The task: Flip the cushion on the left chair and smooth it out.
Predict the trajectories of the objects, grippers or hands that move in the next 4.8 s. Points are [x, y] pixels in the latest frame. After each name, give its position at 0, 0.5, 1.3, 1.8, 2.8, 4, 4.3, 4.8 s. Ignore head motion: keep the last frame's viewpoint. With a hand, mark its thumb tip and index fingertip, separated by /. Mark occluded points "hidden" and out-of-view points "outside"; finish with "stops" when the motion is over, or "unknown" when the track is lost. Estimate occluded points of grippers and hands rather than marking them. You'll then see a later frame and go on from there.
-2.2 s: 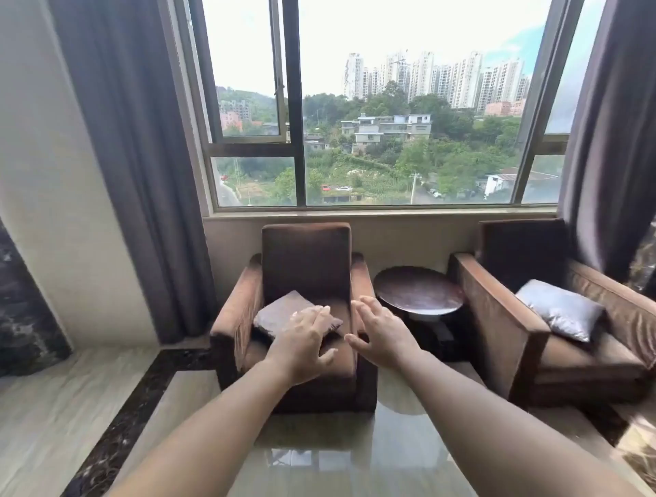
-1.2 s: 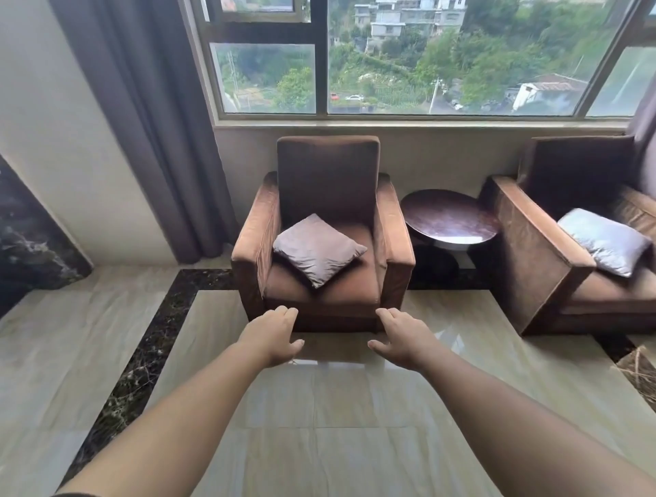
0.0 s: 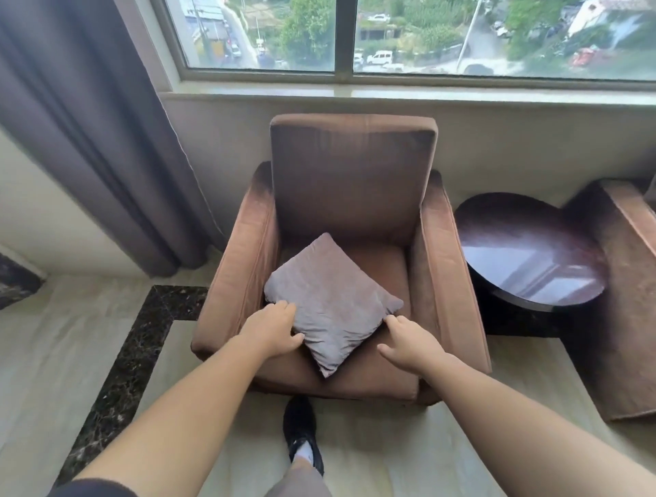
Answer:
wrinkled grey velvet cushion: [330, 301] [330, 301] [329, 299] [332, 288] [347, 230] stops
left hand: [304, 334]/[291, 317] [300, 270]/[296, 257] [319, 261]/[302, 252] [318, 256]/[298, 249] [320, 232]/[300, 227] [324, 225]/[314, 200] [329, 245]/[333, 214] [330, 243]/[333, 214]
right hand: [377, 345]/[387, 331] [348, 290]/[363, 285] [353, 307]/[359, 328] [359, 295]/[370, 305] [377, 240]/[393, 234] [375, 218]/[387, 196] [364, 241]/[365, 209] [368, 239]/[367, 209]

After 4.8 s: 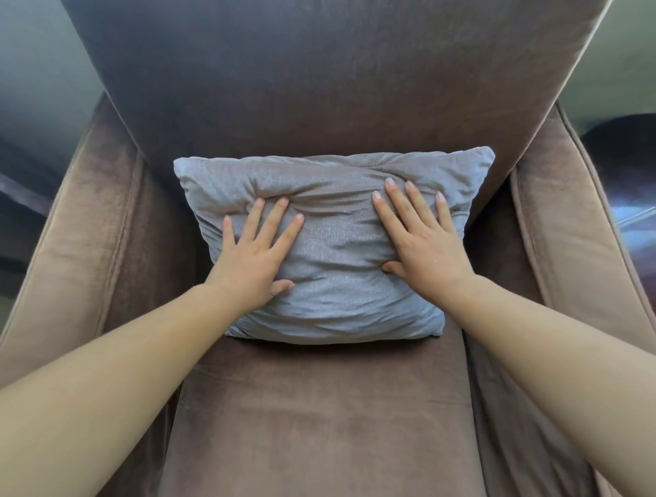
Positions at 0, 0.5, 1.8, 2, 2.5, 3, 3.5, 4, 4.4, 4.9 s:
wrinkled grey velvet cushion: [333, 246] [340, 244] [331, 241] [322, 235] [306, 238] [302, 234] [321, 247] [281, 241] [332, 241] [310, 223]
left hand: [294, 282]/[296, 210] [361, 265]/[380, 196] [438, 233]/[441, 211] [438, 241]/[448, 234] [236, 294]/[200, 277] [269, 301]/[232, 298] [225, 322]/[226, 311] [227, 352]/[228, 352] [224, 322]/[215, 306] [202, 134]/[192, 131]
right hand: [387, 268]/[384, 193] [401, 270]/[454, 214] [413, 300]/[435, 294] [420, 302]/[446, 287] [242, 267]/[238, 248] [230, 234]/[222, 207] [180, 161]/[184, 131] [180, 125]/[193, 117] [212, 165]/[218, 140] [470, 156]/[487, 146]

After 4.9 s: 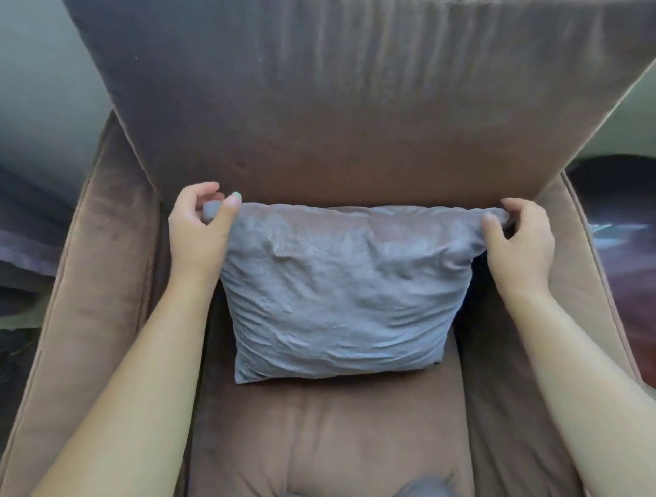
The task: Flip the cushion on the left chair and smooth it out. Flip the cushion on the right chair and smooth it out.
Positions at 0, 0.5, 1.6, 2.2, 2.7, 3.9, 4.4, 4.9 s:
wrinkled grey velvet cushion: [346, 287] [354, 291] [372, 285] [377, 291] [357, 295] [355, 306] stops
left hand: [235, 192]/[220, 184] [209, 216]/[206, 220] [500, 206]/[488, 207] [475, 248]/[474, 223] [314, 322]/[295, 254] outside unknown
right hand: [488, 216]/[500, 204] [506, 210]/[509, 224] [436, 355]/[442, 366] [460, 352]/[460, 340] [400, 320]/[417, 250] outside unknown

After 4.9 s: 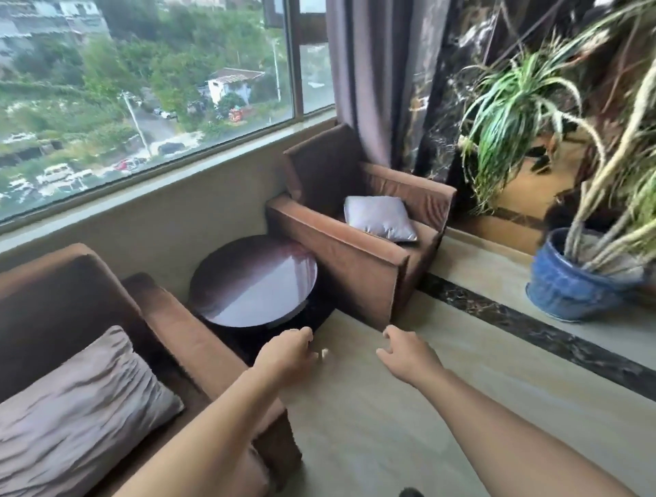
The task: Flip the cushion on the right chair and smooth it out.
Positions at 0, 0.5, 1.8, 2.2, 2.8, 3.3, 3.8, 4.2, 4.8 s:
shiny silver cushion: [379, 218] [379, 218] [379, 218] [379, 218] [376, 221] [380, 220] [377, 210] [355, 184] [355, 183]
left hand: [317, 350]/[307, 339] [433, 273]/[427, 271] [423, 191]/[419, 196] [396, 208]/[392, 215] [372, 220]/[366, 235] [365, 220]/[359, 229] [362, 213]/[356, 214] [352, 184]/[333, 193] [342, 182]/[326, 189]
right hand: [378, 346]/[385, 338] [481, 289]/[487, 289] [444, 187]/[443, 190] [409, 196]/[408, 197] [372, 202]/[373, 201] [385, 201]/[384, 210] [380, 190]/[376, 200] [369, 171]/[363, 176] [361, 165]/[359, 167]

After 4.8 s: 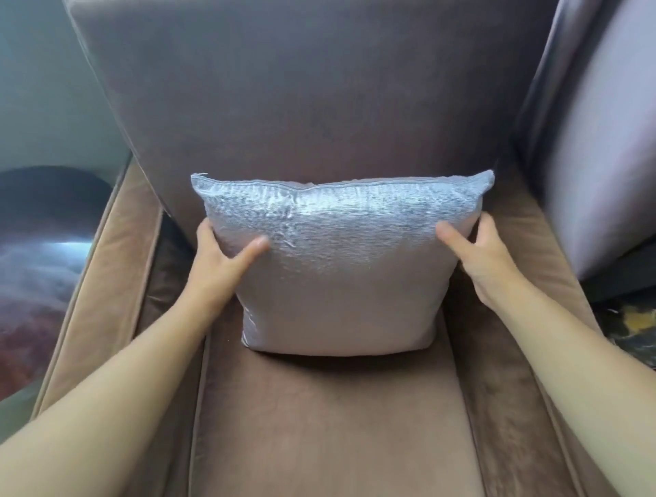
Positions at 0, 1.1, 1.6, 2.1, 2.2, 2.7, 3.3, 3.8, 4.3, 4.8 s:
shiny silver cushion: [342, 264] [339, 263] [338, 259] [330, 251] [334, 251] [341, 261] [348, 253] [343, 255] [348, 263] [342, 263]
left hand: [266, 239]/[224, 214] [304, 236]/[272, 185] [264, 318]/[219, 297] [284, 322]/[259, 311] [287, 328]/[263, 320] [326, 327]/[317, 309] [424, 274]/[451, 241] [416, 267]/[449, 229] [247, 182]/[224, 181] [205, 180]/[200, 191]
right hand: [435, 221]/[455, 208] [368, 243]/[396, 183] [258, 288]/[226, 255] [269, 284]/[239, 242] [268, 278]/[239, 237] [364, 274]/[360, 222] [415, 308]/[434, 300] [410, 318]/[426, 302] [467, 162]/[468, 154] [480, 172]/[476, 185]

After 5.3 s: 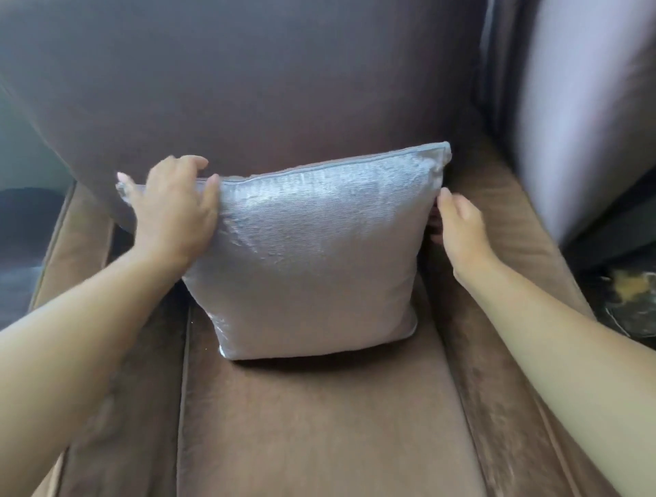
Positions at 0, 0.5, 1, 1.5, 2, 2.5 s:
shiny silver cushion: [308, 256] [316, 246] [315, 241] [313, 253] [293, 257] [287, 264]
left hand: [208, 178]/[201, 167] [447, 162]/[427, 159] [416, 126]/[395, 133] [430, 143]/[414, 137] [246, 285]/[228, 239] [234, 329]/[217, 302]
right hand: [437, 189]/[424, 210] [417, 324]/[413, 309] [412, 338]/[414, 350] [412, 344]/[415, 353] [268, 306]/[267, 307] [140, 216]/[160, 192]

